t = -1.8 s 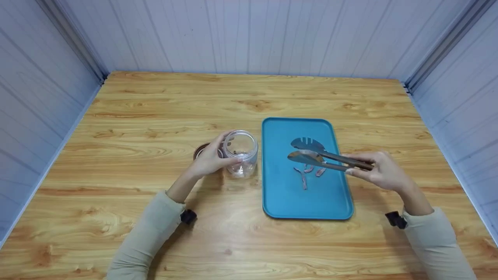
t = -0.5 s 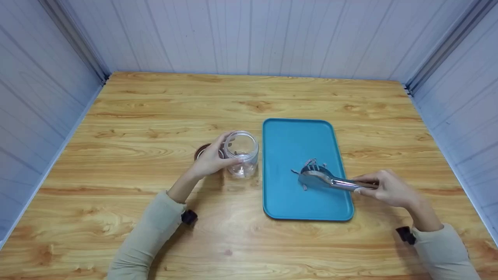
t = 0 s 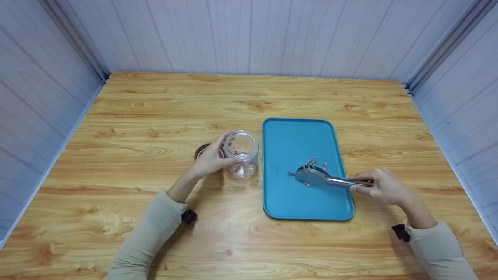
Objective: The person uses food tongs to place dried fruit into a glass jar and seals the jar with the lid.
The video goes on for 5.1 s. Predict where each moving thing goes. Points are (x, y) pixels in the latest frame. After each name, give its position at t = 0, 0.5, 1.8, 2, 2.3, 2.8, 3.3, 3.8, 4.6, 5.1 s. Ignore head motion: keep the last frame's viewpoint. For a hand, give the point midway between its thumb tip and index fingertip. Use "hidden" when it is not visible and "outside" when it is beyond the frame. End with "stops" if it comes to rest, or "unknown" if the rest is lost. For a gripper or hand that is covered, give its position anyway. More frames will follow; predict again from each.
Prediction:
metal food tongs: (330, 180) (329, 181) (329, 152) (324, 147) (315, 142) (295, 137) (280, 139) (289, 139) (335, 151) (350, 163)
dried fruit strip: (297, 177) (295, 178) (291, 146) (287, 142) (276, 137) (256, 134) (242, 136) hidden hidden hidden
right hand: (346, 184) (345, 185) (347, 157) (342, 152) (333, 146) (313, 141) (298, 143) (307, 143) (350, 155) (366, 167)

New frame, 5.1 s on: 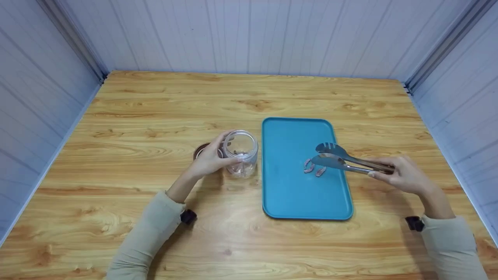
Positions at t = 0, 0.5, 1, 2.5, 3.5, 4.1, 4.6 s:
metal food tongs: (349, 163) (358, 168) (355, 171) (348, 163) (318, 143) (299, 134) (281, 130)
dried fruit strip: (321, 171) (321, 171) (322, 173) (318, 166) (287, 147) (268, 140) (251, 138)
right hand: (365, 167) (374, 174) (371, 177) (365, 169) (336, 148) (318, 138) (300, 134)

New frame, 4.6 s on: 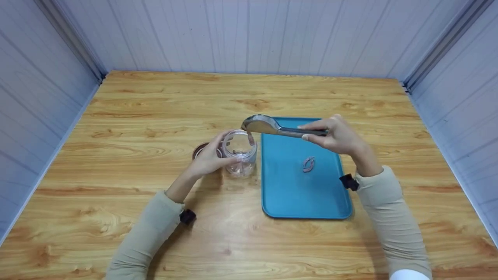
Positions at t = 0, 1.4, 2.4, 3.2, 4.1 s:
metal food tongs: (280, 130) (322, 147) (348, 169) (340, 170) (333, 172)
right hand: (300, 134) (340, 152) (364, 177) (355, 177) (348, 179)

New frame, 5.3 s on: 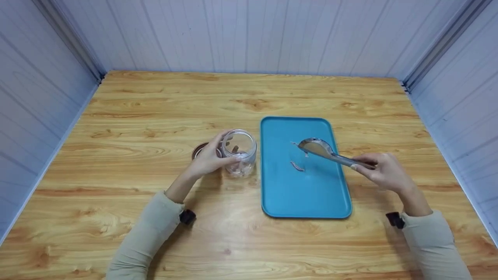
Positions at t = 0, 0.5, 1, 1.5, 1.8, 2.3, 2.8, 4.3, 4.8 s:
metal food tongs: (334, 156) (321, 142) (300, 138) (281, 138) (275, 139) (285, 136) (310, 140) (331, 166) (330, 175)
dried fruit strip: (301, 149) (286, 135) (266, 133) (247, 134) hidden hidden hidden hidden hidden
right hand: (350, 163) (338, 149) (319, 145) (299, 142) (292, 145) (304, 142) (326, 145) (346, 171) (344, 179)

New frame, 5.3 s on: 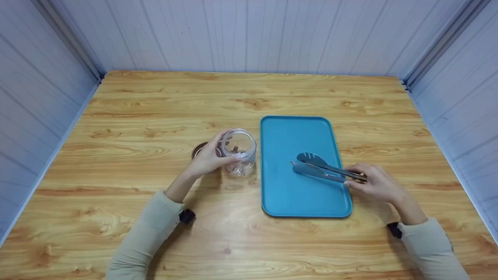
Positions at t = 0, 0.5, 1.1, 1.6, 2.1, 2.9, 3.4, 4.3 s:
metal food tongs: (328, 171) (327, 170) (326, 171) (330, 163) (329, 150) (303, 138) (284, 139) (280, 135)
dried fruit strip: (294, 165) (294, 163) (294, 164) (295, 157) (292, 141) (264, 131) (245, 135) hidden
right hand: (341, 177) (342, 178) (343, 179) (346, 172) (346, 159) (320, 145) (301, 145) (297, 144)

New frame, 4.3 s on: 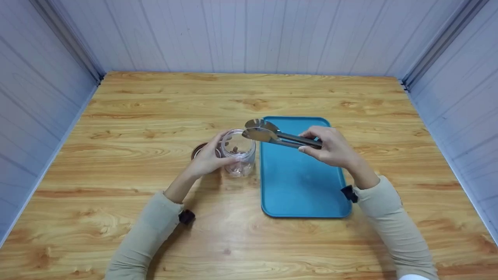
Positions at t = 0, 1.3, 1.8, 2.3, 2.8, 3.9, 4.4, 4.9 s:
metal food tongs: (279, 136) (346, 125) (365, 132) (371, 138) (371, 146) (370, 162) stops
right hand: (296, 145) (354, 139) (372, 145) (378, 148) (377, 156) (371, 165) stops

